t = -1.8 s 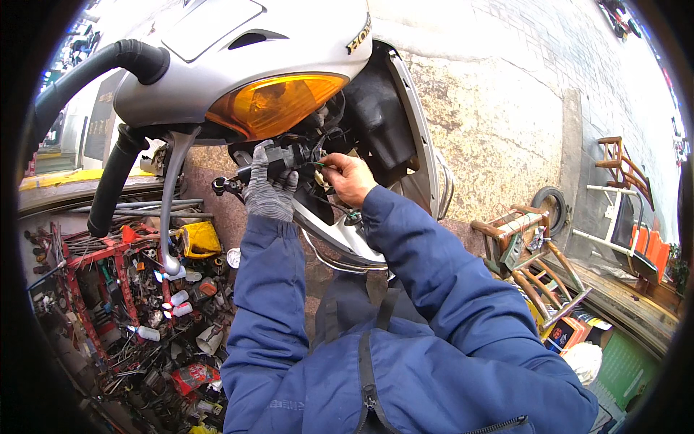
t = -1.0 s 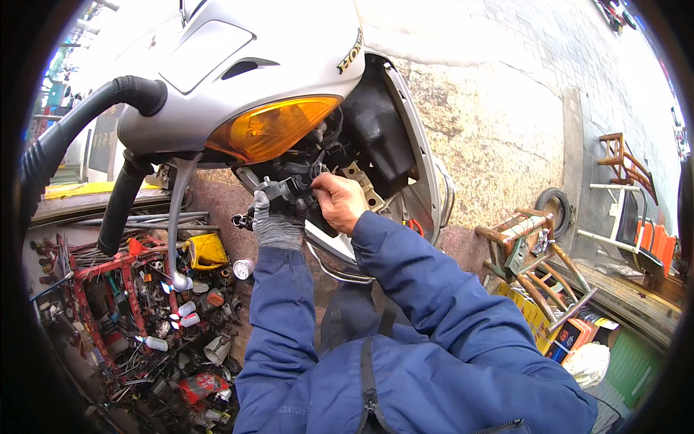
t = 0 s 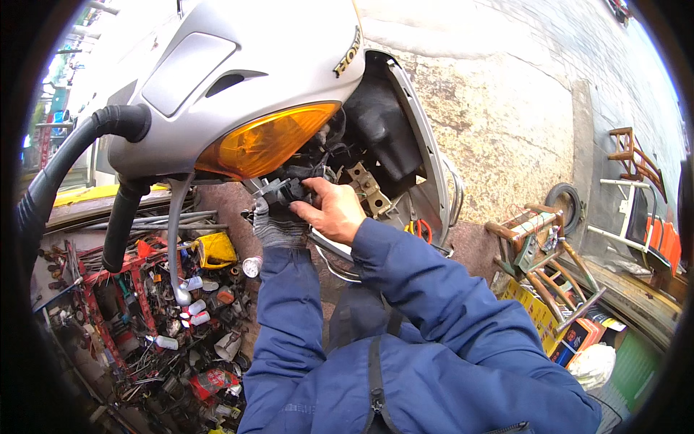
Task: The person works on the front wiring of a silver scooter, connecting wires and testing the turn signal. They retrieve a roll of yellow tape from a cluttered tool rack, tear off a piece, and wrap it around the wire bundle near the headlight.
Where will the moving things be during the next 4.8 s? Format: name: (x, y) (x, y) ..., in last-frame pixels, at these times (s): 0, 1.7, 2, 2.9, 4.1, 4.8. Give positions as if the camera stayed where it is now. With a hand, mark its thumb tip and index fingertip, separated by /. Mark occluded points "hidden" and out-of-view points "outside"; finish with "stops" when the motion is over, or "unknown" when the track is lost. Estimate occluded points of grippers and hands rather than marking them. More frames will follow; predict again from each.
black and silver ignition lock assembly: (282, 192) (285, 192) (284, 192) (288, 200) (328, 199) (313, 158)
left hand: (262, 196)/(277, 179) (259, 195)/(280, 180) (259, 193)/(277, 181) (265, 199)/(278, 185) (334, 204)/(324, 187) (298, 155)/(307, 160)
right hand: (301, 207)/(309, 185) (342, 214)/(333, 209) (352, 211)/(349, 213) (365, 218)/(358, 217) (344, 214)/(350, 194) (401, 227)/(393, 224)

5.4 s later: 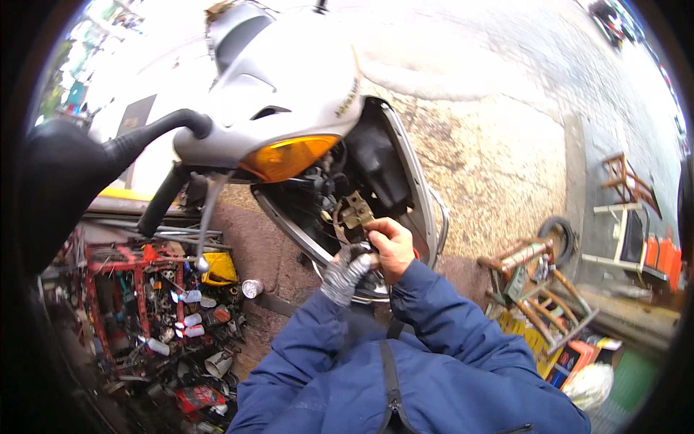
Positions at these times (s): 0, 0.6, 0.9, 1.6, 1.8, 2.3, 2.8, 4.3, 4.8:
small black switch part with wires: (361, 251) (315, 292) (279, 337) (212, 365) (208, 364) (194, 355) (182, 362) hidden (174, 381)
left hand: (373, 258)/(374, 253) (314, 294)/(315, 287) (284, 348)/(278, 341) (217, 364)/(215, 364) (215, 363)/(211, 363) (194, 354)/(194, 354) (179, 360)/(183, 353) (177, 382)/(179, 381) (169, 385)/(169, 382)
right hand: (371, 235)/(366, 229) (319, 297)/(313, 284) (282, 349)/(275, 329) (209, 368)/(204, 362) (202, 367)/(203, 360) (189, 359)/(181, 352) (182, 365)/(177, 362) (166, 359)/(165, 352) (170, 380)/(168, 378)

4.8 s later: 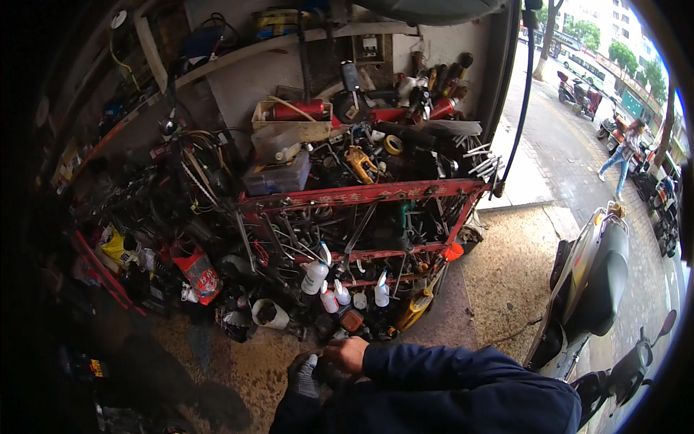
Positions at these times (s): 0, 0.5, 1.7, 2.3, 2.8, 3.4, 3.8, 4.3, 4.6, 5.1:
small black switch part with wires: (322, 360) (291, 345) hidden hidden hidden hidden hidden hidden hidden hidden
roll of yellow tape: (393, 144) (393, 144) (393, 144) (393, 144) (393, 144) (393, 144) (393, 144) (396, 143) (397, 136) (304, 207)
left hand: (310, 356)/(317, 354) (286, 344)/(295, 340) (229, 322)/(232, 329) (219, 303)/(217, 309) (240, 294)/(237, 307) (231, 283)/(232, 287) (227, 280)/(229, 285) (229, 288)/(231, 290) (226, 293)/(229, 296) (248, 259)/(257, 254)
right hand: (333, 364)/(327, 355) (293, 348)/(284, 341) (232, 312)/(241, 313) (230, 307)/(237, 305) (252, 309)/(258, 307) (245, 304)/(250, 303) (300, 235)/(304, 236) (394, 147)/(400, 142) (394, 140)/(400, 129) (314, 219)/(318, 192)

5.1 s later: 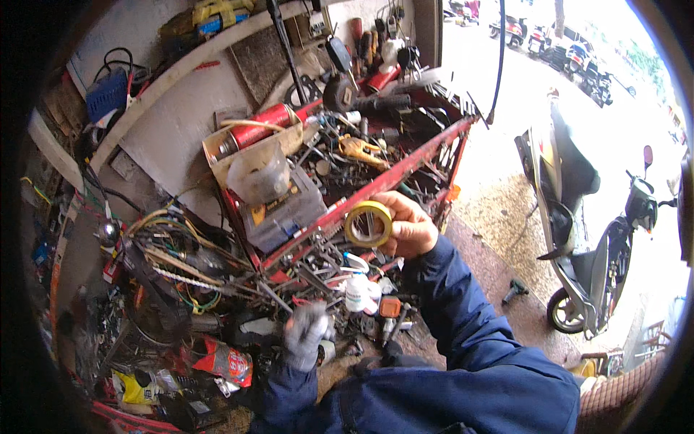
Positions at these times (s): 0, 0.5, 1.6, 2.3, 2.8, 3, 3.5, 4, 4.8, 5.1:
roll of yellow tape: (369, 225) (413, 322) (550, 371) (602, 348) (617, 328) (624, 321) (630, 320) (637, 311) (641, 288) (644, 286)
left hand: (321, 322)/(324, 310) (409, 349)/(409, 327) (552, 389)/(564, 379) (604, 354)/(611, 347) (620, 334)/(626, 327) (630, 328)/(633, 320) (636, 326)/(640, 318) (642, 315)/(644, 310) (646, 290)/(647, 285) (651, 289)/(650, 285)
right hand: (396, 229)/(369, 200) (414, 335)/(406, 320) (570, 384)/(571, 381) (615, 354)/(615, 352) (629, 333)/(630, 330) (636, 327)/(636, 323) (644, 322)/(644, 320) (648, 314)/(649, 312) (653, 289)/(653, 287) (654, 286)/(655, 284)

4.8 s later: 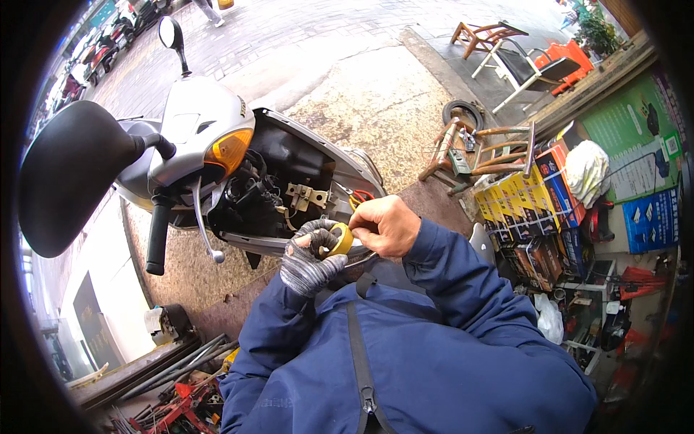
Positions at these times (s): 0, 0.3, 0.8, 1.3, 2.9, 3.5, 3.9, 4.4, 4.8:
roll of yellow tape: (338, 240) (342, 227) (364, 207) (379, 199) (392, 191) (379, 186) (374, 187) (367, 191) (364, 192)
left hand: (344, 262)/(338, 247) (352, 248)/(343, 235) (373, 227)/(366, 216) (387, 220)/(378, 208) (399, 211)/(391, 194) (396, 207)/(383, 193) (384, 210)/(376, 192) (379, 213)/(369, 195) (372, 213)/(365, 198)
right hand: (359, 232)/(355, 230) (358, 215)/(355, 211) (379, 192)/(379, 191) (395, 187)/(389, 185) (408, 180)/(405, 178) (394, 175)/(389, 174) (389, 175)/(383, 175) (384, 181)/(378, 180) (381, 180)/(374, 179)

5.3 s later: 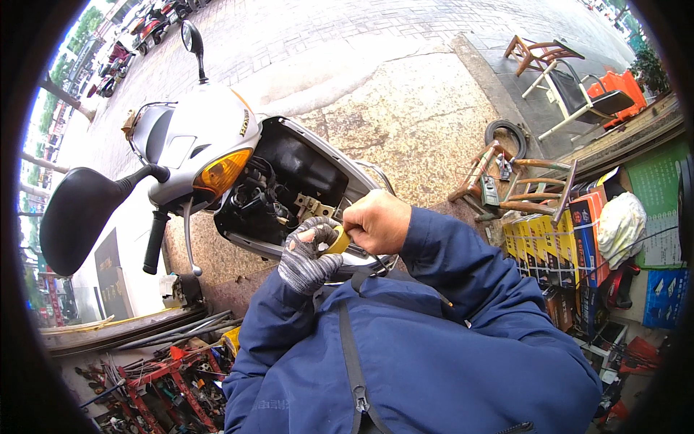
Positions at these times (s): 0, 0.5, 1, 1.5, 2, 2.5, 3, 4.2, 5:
roll of yellow tape: (336, 240) (335, 238) (336, 236) (334, 232) (325, 227) (329, 230) (331, 228) (334, 229) (336, 231)
left hand: (340, 261)/(339, 238) (336, 258)/(338, 239) (337, 256)/(339, 236) (331, 247)/(340, 222) (324, 244)/(335, 219) (332, 245)/(337, 223) (334, 245)/(339, 222) (340, 248)/(342, 224) (345, 256)/(345, 232)
right hand: (356, 232)/(352, 233) (355, 231)/(350, 229) (358, 227)/(353, 226) (360, 222)/(351, 218) (353, 221)/(347, 219) (351, 220)/(351, 222) (354, 220)/(352, 219) stops

